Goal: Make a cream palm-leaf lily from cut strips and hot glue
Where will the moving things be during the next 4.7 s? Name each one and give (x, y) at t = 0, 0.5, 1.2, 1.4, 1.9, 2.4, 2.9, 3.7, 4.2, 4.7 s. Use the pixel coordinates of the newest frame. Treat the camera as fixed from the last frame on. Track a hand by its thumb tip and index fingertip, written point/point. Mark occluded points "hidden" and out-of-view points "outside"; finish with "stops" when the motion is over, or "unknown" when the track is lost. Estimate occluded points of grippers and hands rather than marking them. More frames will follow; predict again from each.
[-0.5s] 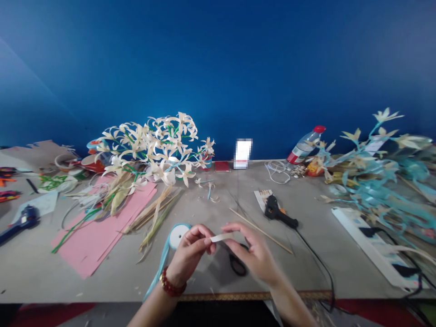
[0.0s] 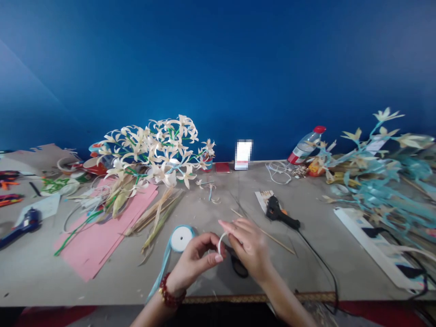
cream palm-leaf strip: (221, 241) (212, 236) (215, 233) (210, 231) (212, 233) (216, 231) (217, 231) (215, 233) (218, 236) (219, 236)
left hand: (223, 254)/(222, 254) (212, 235)/(209, 239) (215, 234)/(214, 235) (211, 230)/(209, 234) (211, 229)/(209, 234) (215, 230)/(214, 239) (217, 230)/(214, 241) (215, 231)/(215, 242) (218, 235)/(214, 240) (220, 235)/(213, 240)
right hand: (230, 230)/(217, 223) (225, 245)/(221, 249) (224, 253)/(216, 255) (231, 248)/(227, 241) (246, 262)/(244, 257) (238, 264)/(238, 260) (225, 266)/(230, 263) (235, 263)/(235, 264) (237, 274)/(244, 270) (242, 277)/(245, 271)

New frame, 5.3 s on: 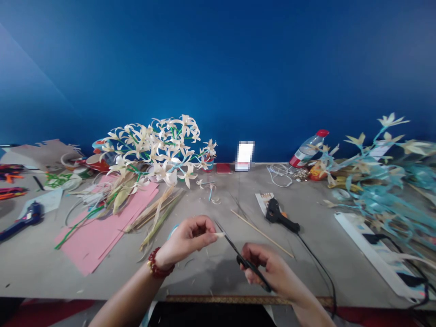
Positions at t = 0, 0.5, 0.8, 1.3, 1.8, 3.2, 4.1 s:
black-handled scissors: (240, 258) (240, 258) (240, 259) (239, 259) (241, 260) (235, 255) (247, 233)
right hand: (241, 271)/(249, 270) (240, 272)/(249, 268) (242, 275)/(249, 270) (241, 277)/(247, 270) (243, 277)/(250, 271) (239, 269)/(239, 269) (230, 244)/(233, 232)

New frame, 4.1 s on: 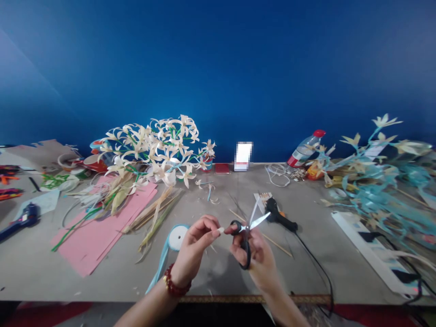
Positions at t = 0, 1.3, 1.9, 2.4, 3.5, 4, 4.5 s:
cream palm-leaf strip: (220, 231) (213, 226) (212, 231) (213, 232) (213, 232) (216, 239) (216, 237)
black-handled scissors: (246, 232) (224, 247) (223, 248) (224, 249) (227, 246) (237, 238) (236, 243)
left hand: (217, 230)/(216, 236) (212, 224)/(211, 228) (212, 225)/(209, 231) (213, 226)/(209, 231) (214, 226)/(210, 232) (211, 224)/(209, 227) (212, 227)/(211, 221)
right hand: (229, 243)/(232, 231) (217, 256)/(225, 257) (217, 257)/(225, 259) (218, 258)/(228, 261) (221, 252)/(234, 258) (238, 245)/(243, 240) (245, 250)/(243, 242)

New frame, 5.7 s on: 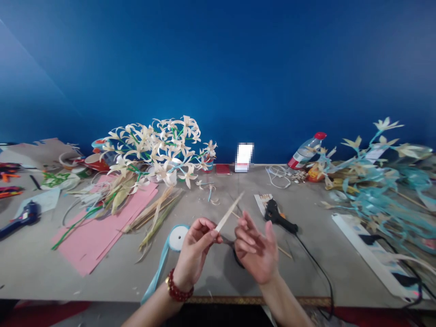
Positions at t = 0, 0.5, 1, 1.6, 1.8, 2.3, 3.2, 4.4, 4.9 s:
cream palm-leaf strip: (229, 213) (234, 218) (213, 219) (206, 216) (206, 211) (209, 213) (214, 213) (217, 211) (219, 236)
black-handled scissors: (234, 246) (234, 246) (234, 246) (234, 245) (237, 245) (229, 253) (229, 252) (230, 252) (235, 233)
left hand: (217, 231)/(213, 229) (221, 235)/(222, 239) (214, 235)/(214, 241) (206, 227)/(206, 233) (206, 227)/(206, 232) (212, 228)/(212, 235) (216, 231)/(215, 237) (217, 230)/(215, 236) (219, 237)/(216, 240)
right hand: (264, 221)/(246, 217) (230, 229)/(234, 238) (248, 232)/(247, 231) (247, 255)/(243, 249) (248, 253)/(245, 249) (231, 265)/(234, 266) (229, 262)/(232, 263) (229, 262)/(236, 264) (228, 243)/(233, 239)

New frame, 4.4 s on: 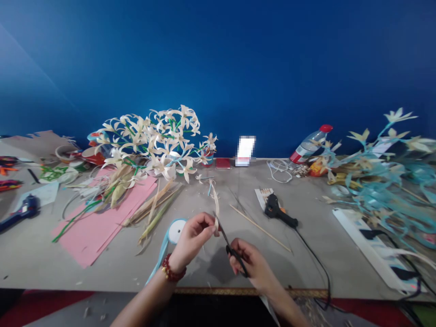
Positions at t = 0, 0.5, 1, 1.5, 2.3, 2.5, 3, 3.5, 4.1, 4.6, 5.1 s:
cream palm-leaf strip: (217, 205) (218, 231) (218, 239) (216, 230) (208, 223) (208, 222) (210, 222) (211, 221) (218, 229) stops
black-handled scissors: (230, 247) (235, 228) (233, 228) (240, 223) (228, 247) (229, 248) (231, 248) (237, 240) (241, 226) (227, 246) (227, 247)
right hand: (228, 256)/(235, 258) (227, 237)/(232, 233) (223, 241)/(230, 231) (224, 232)/(231, 228) (226, 262)/(234, 256) (226, 265)/(235, 256) (228, 264)/(239, 257) (230, 249)/(241, 247) (223, 234)/(231, 229) (227, 261)/(231, 255) (224, 264)/(232, 257)

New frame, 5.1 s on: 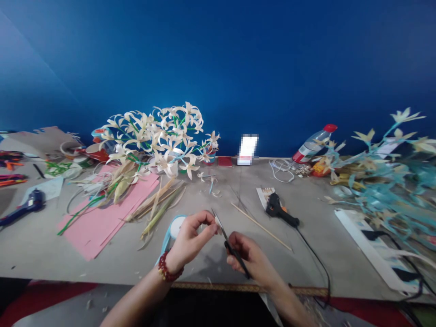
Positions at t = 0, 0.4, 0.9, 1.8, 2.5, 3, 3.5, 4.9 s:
cream palm-leaf strip: (217, 223) (218, 223) (218, 223) (218, 228) (222, 230) (209, 222) (210, 222) (221, 234)
black-handled scissors: (228, 243) (229, 242) (230, 243) (236, 234) (245, 219) (230, 241) (231, 243) (245, 229)
left hand: (217, 224)/(215, 232) (218, 224)/(216, 231) (218, 224)/(216, 231) (218, 228)/(214, 235) (218, 226)/(218, 229) (214, 225)/(211, 229) (215, 225)/(212, 229) (223, 233)/(219, 237)
right hand: (225, 260)/(233, 253) (224, 258)/(233, 253) (227, 256)/(234, 253) (229, 246)/(237, 242) (225, 230)/(234, 223) (228, 258)/(234, 249) (228, 259)/(238, 253) (230, 240)/(234, 233)

